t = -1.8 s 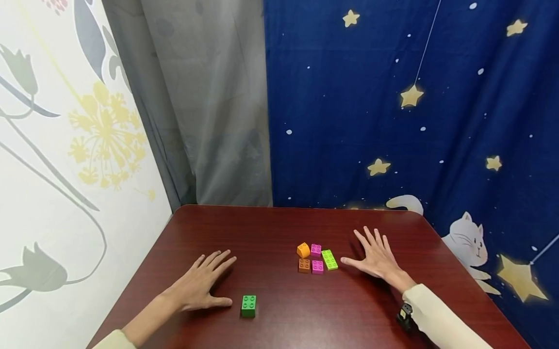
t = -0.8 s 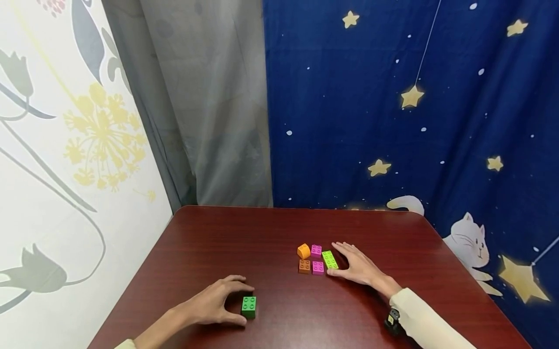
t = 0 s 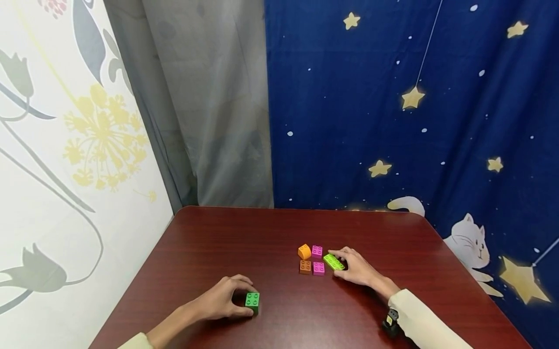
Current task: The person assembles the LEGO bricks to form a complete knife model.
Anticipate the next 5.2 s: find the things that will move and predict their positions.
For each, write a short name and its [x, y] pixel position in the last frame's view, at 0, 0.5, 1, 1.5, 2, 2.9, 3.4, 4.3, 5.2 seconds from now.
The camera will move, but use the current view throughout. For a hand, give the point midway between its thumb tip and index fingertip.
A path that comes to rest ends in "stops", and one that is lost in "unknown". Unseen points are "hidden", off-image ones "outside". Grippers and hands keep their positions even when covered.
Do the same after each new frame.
dark green square brick: [252, 302] [255, 295] [258, 289] [258, 287] [258, 287] [258, 289] [261, 294] hidden [261, 295]
lime green rectangular plate: [334, 262] [336, 262] [335, 258] [315, 259] [294, 265] [263, 279] [259, 282] stops
left hand: [251, 305] [254, 298] [255, 292] stops
right hand: [327, 263] [327, 263] [327, 260] [307, 262] [286, 268] [255, 282] [249, 284] [250, 285] [273, 273]

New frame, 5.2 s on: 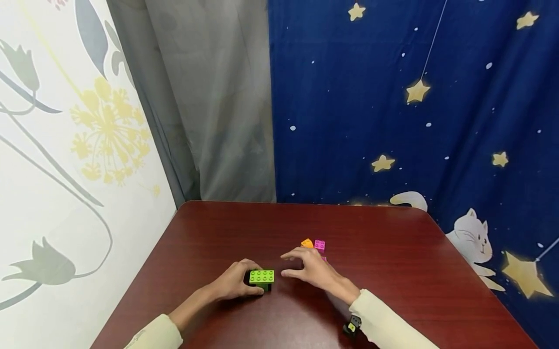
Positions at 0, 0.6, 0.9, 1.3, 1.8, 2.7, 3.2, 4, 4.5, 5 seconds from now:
pink square brick: [321, 262] [321, 262] [321, 262] [320, 260] [302, 259] [272, 267] [262, 272] stops
right hand: [276, 267] [312, 258] [313, 261] [313, 261] [294, 262] [263, 269] [253, 275] [252, 276] [267, 271] [298, 259]

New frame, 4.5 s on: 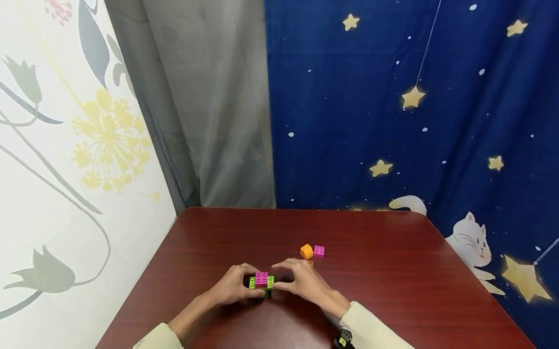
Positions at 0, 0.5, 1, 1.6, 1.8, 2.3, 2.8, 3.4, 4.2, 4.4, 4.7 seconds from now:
brown square brick: [309, 264] [309, 264] [307, 265] [301, 265] [295, 265] [281, 268] [266, 272] stops
left hand: [260, 287] [260, 283] [261, 281] [261, 282] [261, 283] [261, 282] [260, 282] [260, 282] [260, 281] [261, 278] [261, 275]
right hand: [267, 277] [297, 264] [301, 267] [293, 267] [287, 268] [272, 270] [258, 274] [253, 276] [272, 270] [292, 259] [311, 249]

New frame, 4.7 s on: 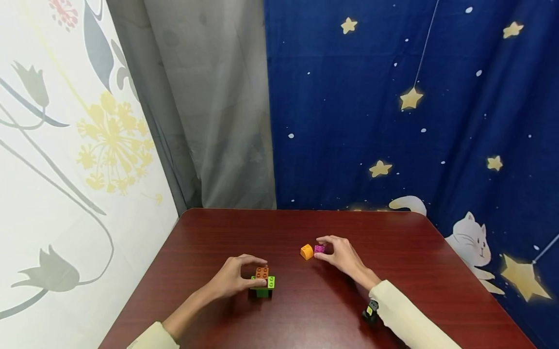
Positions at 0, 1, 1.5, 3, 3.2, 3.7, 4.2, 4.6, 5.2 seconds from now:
pink square brick: [320, 249] [319, 251] [315, 253] [279, 261] [272, 264] [266, 266] [262, 266] stops
right hand: [311, 249] [310, 252] [306, 254] [268, 263] [262, 265] [256, 268] stops

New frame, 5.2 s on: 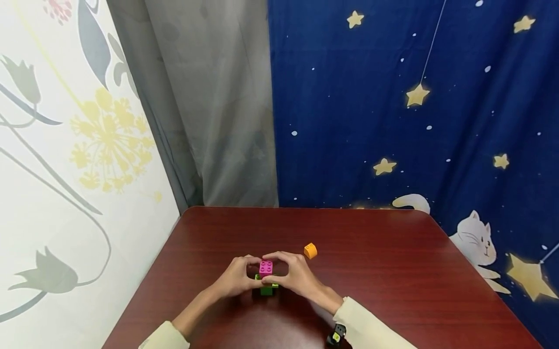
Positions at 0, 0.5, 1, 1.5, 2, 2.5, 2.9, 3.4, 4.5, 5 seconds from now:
orange curved brick: [310, 250] [310, 250] [310, 250] [310, 251] [307, 256] [302, 256] [294, 252] [281, 253] [266, 261] [267, 264]
right hand: [257, 270] [281, 265] [304, 249] [301, 250] [299, 255] [293, 255] [284, 252] [272, 253] [258, 261] [257, 264]

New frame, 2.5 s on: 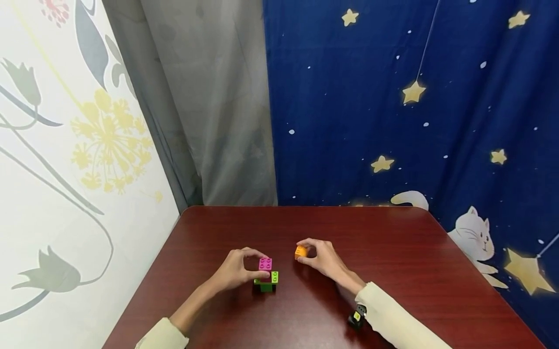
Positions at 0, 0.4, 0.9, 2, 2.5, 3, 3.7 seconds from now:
dark green square brick: [266, 288] [266, 288] [266, 288] [267, 288] [267, 288] [267, 289] [286, 286]
lime green rectangular plate: [267, 278] [267, 278] [267, 278] [267, 280] [267, 280] [267, 280] [286, 276]
pink square brick: [266, 264] [265, 265] [265, 265] [265, 270] [265, 271] [274, 269] [286, 266]
orange curved brick: [300, 253] [292, 249] [279, 250] [264, 259] [265, 261] [265, 262] [287, 254]
left hand: [264, 268] [264, 268] [263, 269] [263, 270] [262, 270] [263, 273] [278, 268]
right hand: [292, 253] [283, 250] [270, 251] [256, 258] [256, 261] [257, 263] [280, 254]

